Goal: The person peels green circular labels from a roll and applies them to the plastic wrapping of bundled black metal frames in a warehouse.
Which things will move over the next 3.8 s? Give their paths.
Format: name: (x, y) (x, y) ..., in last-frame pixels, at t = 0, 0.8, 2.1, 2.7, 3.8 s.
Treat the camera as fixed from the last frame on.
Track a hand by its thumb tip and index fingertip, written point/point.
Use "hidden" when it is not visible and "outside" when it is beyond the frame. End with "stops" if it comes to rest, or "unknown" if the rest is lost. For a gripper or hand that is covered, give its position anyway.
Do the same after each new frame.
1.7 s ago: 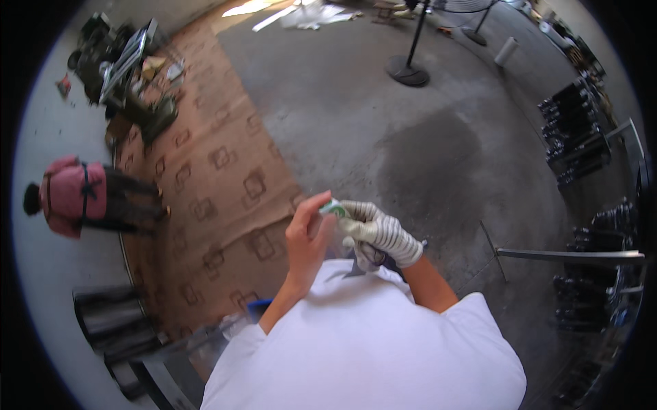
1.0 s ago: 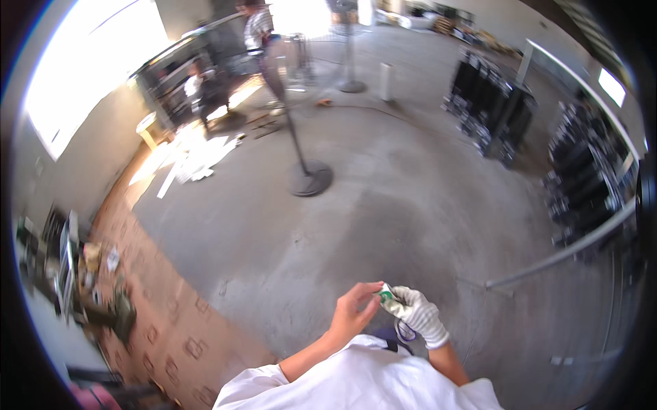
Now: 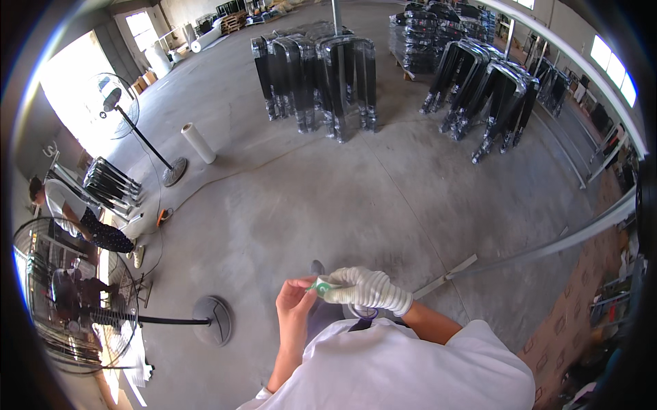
roll of green labels: (325, 287) (319, 96) (347, 37) (350, 27) (315, 33)
spare striped work glove: (364, 311) (338, 105) (349, 41) (355, 31) hidden
green circular label: (312, 287) (312, 95) (337, 40) (345, 39) (345, 39)
left hand: (311, 289)/(308, 288) (308, 98)/(308, 99) (339, 39)/(338, 39) (338, 43)/(340, 40) (313, 33)/(313, 29)
right hand: (323, 293)/(322, 287) (320, 96)/(318, 100) (347, 36)/(346, 40) (353, 24)/(351, 29) (314, 34)/(317, 34)

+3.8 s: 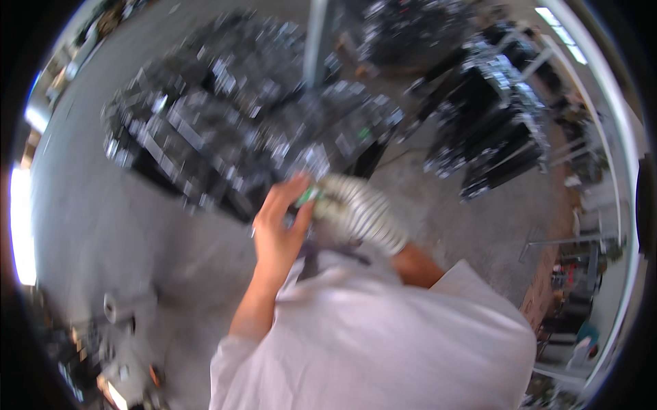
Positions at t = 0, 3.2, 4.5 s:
roll of green labels: (313, 198) hidden (268, 92)
spare striped work glove: hidden (155, 103) (270, 136)
green circular label: (307, 196) (307, 113) (307, 113)
right hand: (313, 206)/(309, 183) (205, 29)/(204, 35) (258, 96)/(258, 93)

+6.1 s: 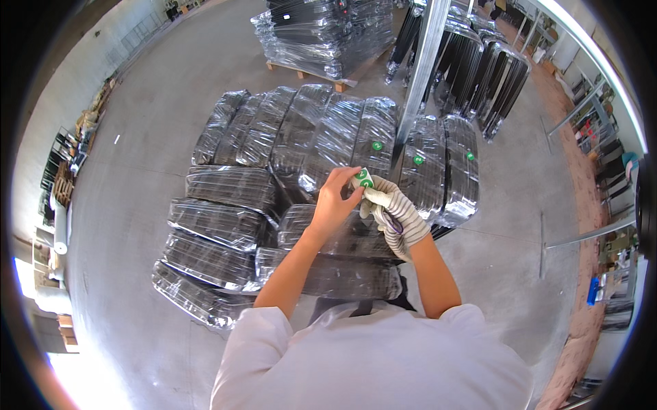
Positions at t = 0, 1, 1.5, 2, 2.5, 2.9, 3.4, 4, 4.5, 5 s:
roll of green labels: (364, 181) (345, 190) (361, 178) (335, 180) (317, 180) (320, 177) (322, 170) (297, 197) (271, 182) (265, 175)
spare striped work glove: (392, 232) (373, 242) (381, 235) (363, 235) (347, 228) (348, 225) (348, 224) (338, 247) (302, 231) (289, 222)
green circular label: (361, 174) (344, 148) (338, 139) stops
green circular label: hidden hidden hidden (332, 175) (308, 172) (302, 151) (297, 129) stops
green circular label: hidden hidden hidden hidden hidden hidden hidden (294, 194) (268, 178) (259, 138)
left hand: (361, 191)/(360, 170) (333, 134)/(331, 133) (340, 168)/(343, 159) (329, 181)/(331, 169) (305, 168)/(305, 168) (297, 124)/(295, 124) (311, 174)/(315, 160) (289, 204)/(290, 192) (262, 186)/(265, 174) (257, 138)/(256, 138)
right hand: (367, 188)/(359, 188) (345, 196)/(341, 196) (359, 182)/(355, 183) (329, 185)/(325, 185) (311, 181)/(312, 185) (316, 179)/(314, 182) (318, 170)/(315, 176) (293, 204)/(293, 211) (265, 188)/(267, 196) (263, 176)/(265, 181)

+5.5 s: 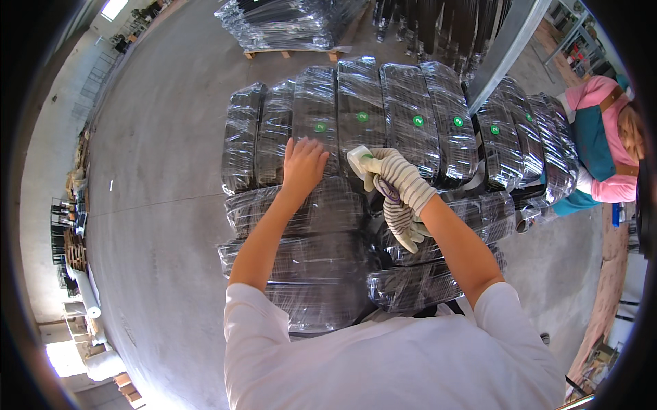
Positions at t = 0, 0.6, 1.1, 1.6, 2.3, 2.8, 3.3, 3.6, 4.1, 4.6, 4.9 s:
roll of green labels: (360, 161) (333, 173) (314, 180) (305, 177) (296, 181) (286, 187) (262, 174) (294, 174) (440, 235) (496, 285) (511, 278)
spare striped work glove: (401, 220) (383, 229) (369, 228) (357, 225) (349, 226) (340, 227) (311, 214) (333, 222) (457, 304) (504, 321) (511, 316)
green circular label: hidden (327, 165) (303, 175) (288, 159) (271, 140) stops
green circular label: hidden hidden hidden hidden (292, 178) (251, 164) (238, 151) (231, 144) stops
green circular label: hidden hidden hidden hidden hidden hidden hidden hidden (438, 237) (487, 268) (479, 251)
left hand: (327, 155)/(323, 142) (328, 180)/(324, 158) (300, 173)/(304, 169) (275, 140)/(273, 142) (294, 191)/(289, 172) (249, 164)/(247, 164) (244, 146)/(240, 145) (273, 182)/(269, 163) (426, 245)/(435, 220) (478, 262)/(478, 257) (462, 208)/(461, 207)
right hand: (359, 163)/(355, 165) (331, 180)/(328, 184) (311, 188)/(313, 193) (305, 184)/(306, 189) (301, 190)/(300, 196) (288, 191)/(288, 195) (265, 176)/(268, 182) (297, 174)/(298, 185) (443, 253)/(429, 251) (499, 288)/(490, 291) (514, 284)/(504, 283)

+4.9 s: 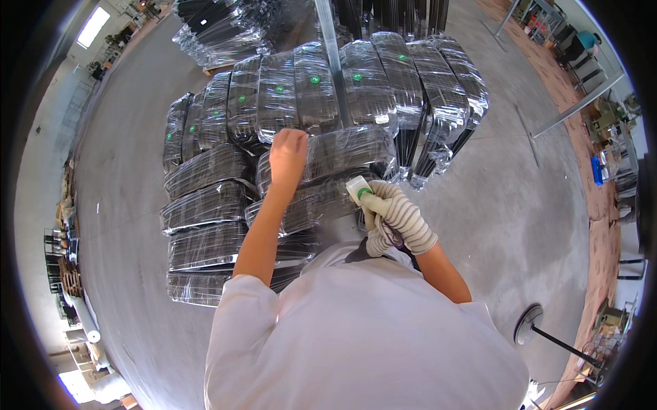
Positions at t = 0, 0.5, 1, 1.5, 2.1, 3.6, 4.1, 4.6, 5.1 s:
roll of green labels: (359, 191) (363, 186) (338, 201) (344, 210) (378, 200) (241, 295) (230, 292) (225, 283) (213, 266)
spare striped work glove: (380, 238) (385, 236) (369, 243) (378, 249) (413, 244) (278, 322) (265, 314) (260, 300) (245, 287)
green circular label: (322, 172) (317, 155) stops
green circular label: hidden hidden hidden hidden hidden hidden hidden (228, 280) (186, 244)
left hand: (305, 139)/(303, 139) (333, 195)/(331, 180) (334, 206)/(331, 190) (334, 214)/(332, 207) (337, 212)/(334, 202) (196, 285)/(194, 283) (238, 306)/(223, 295) (227, 288)/(220, 281) (184, 247)/(182, 245)
right hand: (361, 194)/(356, 199) (366, 189)/(362, 197) (340, 207)/(338, 213) (341, 219)/(338, 215) (382, 204)/(377, 207) (246, 298)/(250, 302) (230, 294)/(235, 296) (226, 288)/(231, 292) (215, 267)/(218, 272)

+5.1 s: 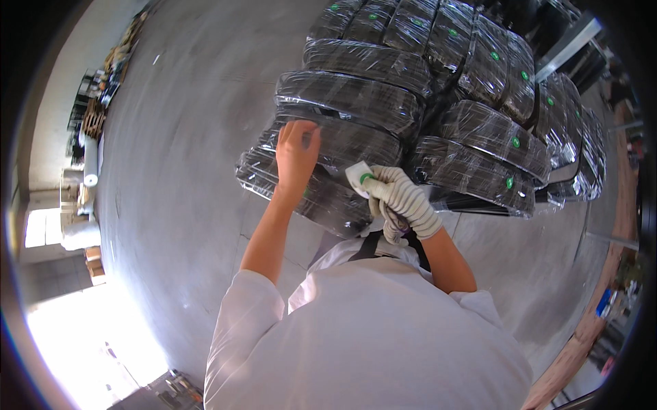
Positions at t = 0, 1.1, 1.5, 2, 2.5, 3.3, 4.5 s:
roll of green labels: (360, 178) (331, 154) (334, 127) (332, 117) (373, 117) (352, 113) (413, 179)
spare striped work glove: (394, 223) (335, 222) (337, 198) (343, 181) (370, 175) (347, 178) (388, 236)
green circular label: (317, 129) hidden hidden (329, 138) stops
green circular label: hidden (326, 153) (332, 124) (327, 106) (335, 87) stops
green circular label: hidden hidden hidden hidden hidden (328, 96) (354, 60)
left hand: (317, 133)/(315, 129) (322, 162)/(325, 150) (326, 128)/(332, 118) (326, 107)/(330, 101) (339, 113)/(343, 100) (342, 114)/(344, 106) (402, 204)/(424, 191)
right hand: (365, 180)/(360, 187) (325, 159)/(325, 164) (324, 131)/(323, 139) (329, 118)/(330, 129) (376, 110)/(372, 119) (345, 113)/(342, 121) (412, 193)/(407, 183)

